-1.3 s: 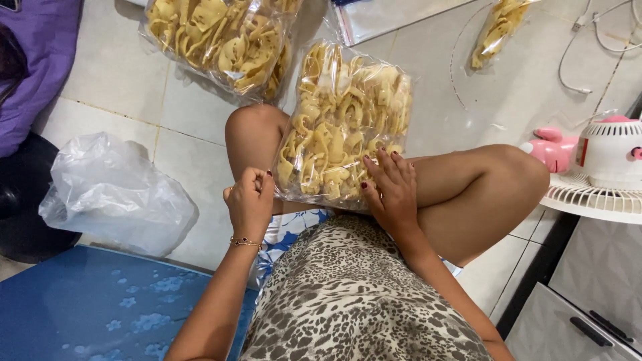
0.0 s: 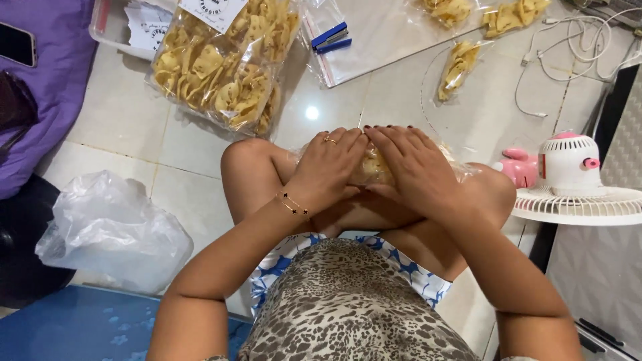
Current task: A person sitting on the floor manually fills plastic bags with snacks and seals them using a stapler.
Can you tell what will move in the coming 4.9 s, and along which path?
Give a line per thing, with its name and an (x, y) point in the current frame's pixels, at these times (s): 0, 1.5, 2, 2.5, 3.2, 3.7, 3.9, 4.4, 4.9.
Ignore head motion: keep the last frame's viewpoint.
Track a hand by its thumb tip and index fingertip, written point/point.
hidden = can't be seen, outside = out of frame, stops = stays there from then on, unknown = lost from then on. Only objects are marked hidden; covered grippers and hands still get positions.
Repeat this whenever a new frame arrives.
clear bag of yellow crackers: (376, 163) (378, 175) (372, 168) (372, 166) (384, 142) (352, 170) (358, 168) (354, 160) (362, 166)
left hand: (354, 190)/(365, 140) (353, 194)/(369, 151) (354, 189)/(346, 154) (339, 195)/(335, 142) (302, 135)/(298, 121) (327, 112)/(323, 110) (341, 117)/(337, 115) (355, 126)/(341, 120) (373, 147)/(367, 142)
right hand: (369, 189)/(369, 133) (376, 206)/(381, 147) (372, 198)/(385, 150) (393, 200)/(400, 146) (406, 188)/(441, 138) (359, 238)/(392, 194) (354, 237)/(404, 186) (348, 220)/(389, 183) (370, 215)/(393, 180)

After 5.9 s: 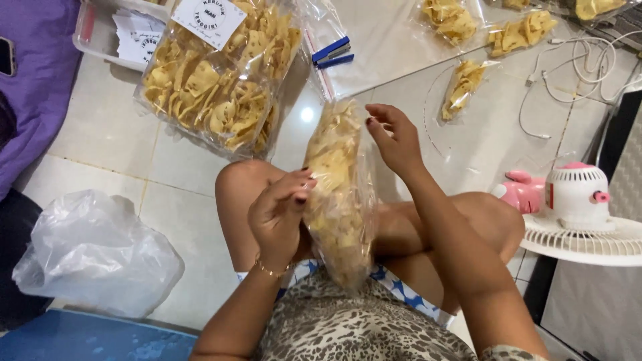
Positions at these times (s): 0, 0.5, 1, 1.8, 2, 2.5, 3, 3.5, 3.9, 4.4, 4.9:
clear bag of yellow crackers: (339, 193) (318, 164) (335, 185) (370, 276) (374, 271) (372, 241) (372, 234) (372, 233) (374, 234) (378, 230) (378, 222)
blue stapler: (332, 53) (328, 51) (408, 129) (423, 172) stops
left hand: (306, 192)/(309, 190) (271, 183)/(277, 179) (306, 185)/(307, 182) (379, 263)/(378, 255) (392, 257)/(392, 249) (389, 208)/(392, 202) (375, 204)/(370, 168) (380, 211)/(371, 174) (377, 213)/(363, 168) (373, 197)/(367, 169) (374, 188)/(373, 190)
right hand: (368, 120)/(367, 108) (326, 67)/(328, 39) (393, 123)/(418, 126) (404, 271)/(406, 254) (399, 261)/(407, 244) (397, 211)/(409, 196) (384, 203)/(397, 188) (392, 208)/(396, 194) (385, 204)/(385, 205) (383, 190)/(384, 194) (380, 181)/(388, 182)

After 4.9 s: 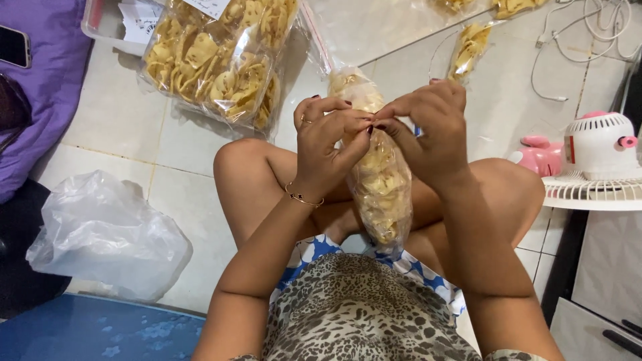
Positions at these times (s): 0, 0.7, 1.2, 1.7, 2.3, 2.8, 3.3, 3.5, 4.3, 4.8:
clear bag of yellow crackers: (375, 162) (373, 158) (379, 160) (378, 165) (387, 153) (393, 149) (392, 157) (384, 160) (367, 164) (333, 143)
blue stapler: (418, 128) (418, 128) (422, 110) (437, 71) outside (514, 4) (509, 27) (454, 53) (476, 22) (399, 119)
left hand: (369, 128)/(368, 129) (364, 124)/(363, 121) (369, 120)/(369, 116) (371, 127)/(371, 123) (379, 118)/(383, 112) (392, 114)/(393, 109) (392, 110)/(392, 101) (381, 108)/(384, 103) (369, 122)/(361, 101) (256, 119)/(249, 114)
right hand: (374, 116)/(382, 117) (417, 92)/(419, 86) (405, 124)/(425, 109) (410, 76)/(415, 70) (502, 34)/(451, 18) (486, 73)/(440, 40) (436, 114)/(421, 75) (416, 118)/(407, 78) (445, 47)/(444, 31) (408, 120)/(407, 110)

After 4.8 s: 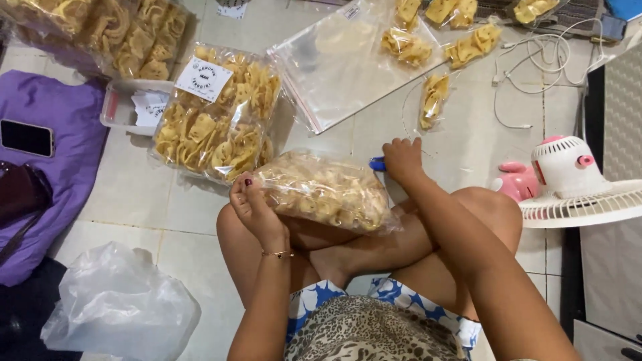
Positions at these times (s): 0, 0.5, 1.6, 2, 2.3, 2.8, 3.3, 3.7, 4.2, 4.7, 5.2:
clear bag of yellow crackers: (323, 193) (339, 179) (379, 170) (362, 186) (359, 193) (364, 196) (362, 197) (363, 197) (363, 198) (359, 198) (358, 201)
blue stapler: (381, 163) (396, 138) stops
left hand: (253, 180)/(247, 177) (262, 183)/(258, 174) (361, 221)/(350, 197) (389, 228)/(365, 172) (368, 191)/(355, 166) (385, 201)/(375, 175) (383, 196)/(371, 170) (387, 192)/(374, 167) (389, 197)/(371, 169) (376, 194)/(361, 161) (370, 196)/(368, 183)
right hand: (394, 161)/(391, 152) (416, 155)/(419, 139) (400, 202)/(422, 158) (393, 221)/(397, 173) (371, 210)/(380, 165) (370, 191)/(385, 178) (368, 182)/(377, 180) (377, 170)/(377, 174) (400, 163)/(382, 172) (380, 177)/(376, 175) (378, 194)/(374, 190)

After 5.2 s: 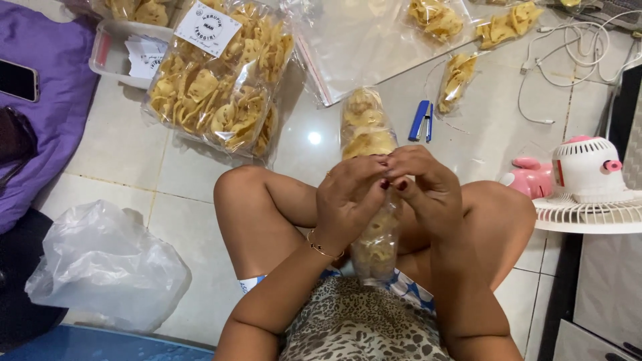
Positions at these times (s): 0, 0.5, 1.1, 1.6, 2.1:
left hand: (385, 182)/(385, 167) (371, 176)/(371, 170) (379, 167)/(381, 153) (386, 168)/(381, 156) (380, 155)/(381, 148)
right hand: (394, 181)/(389, 176) (381, 181)/(381, 164) (385, 172)/(396, 170) (393, 158)/(393, 147) (392, 160)/(406, 145)

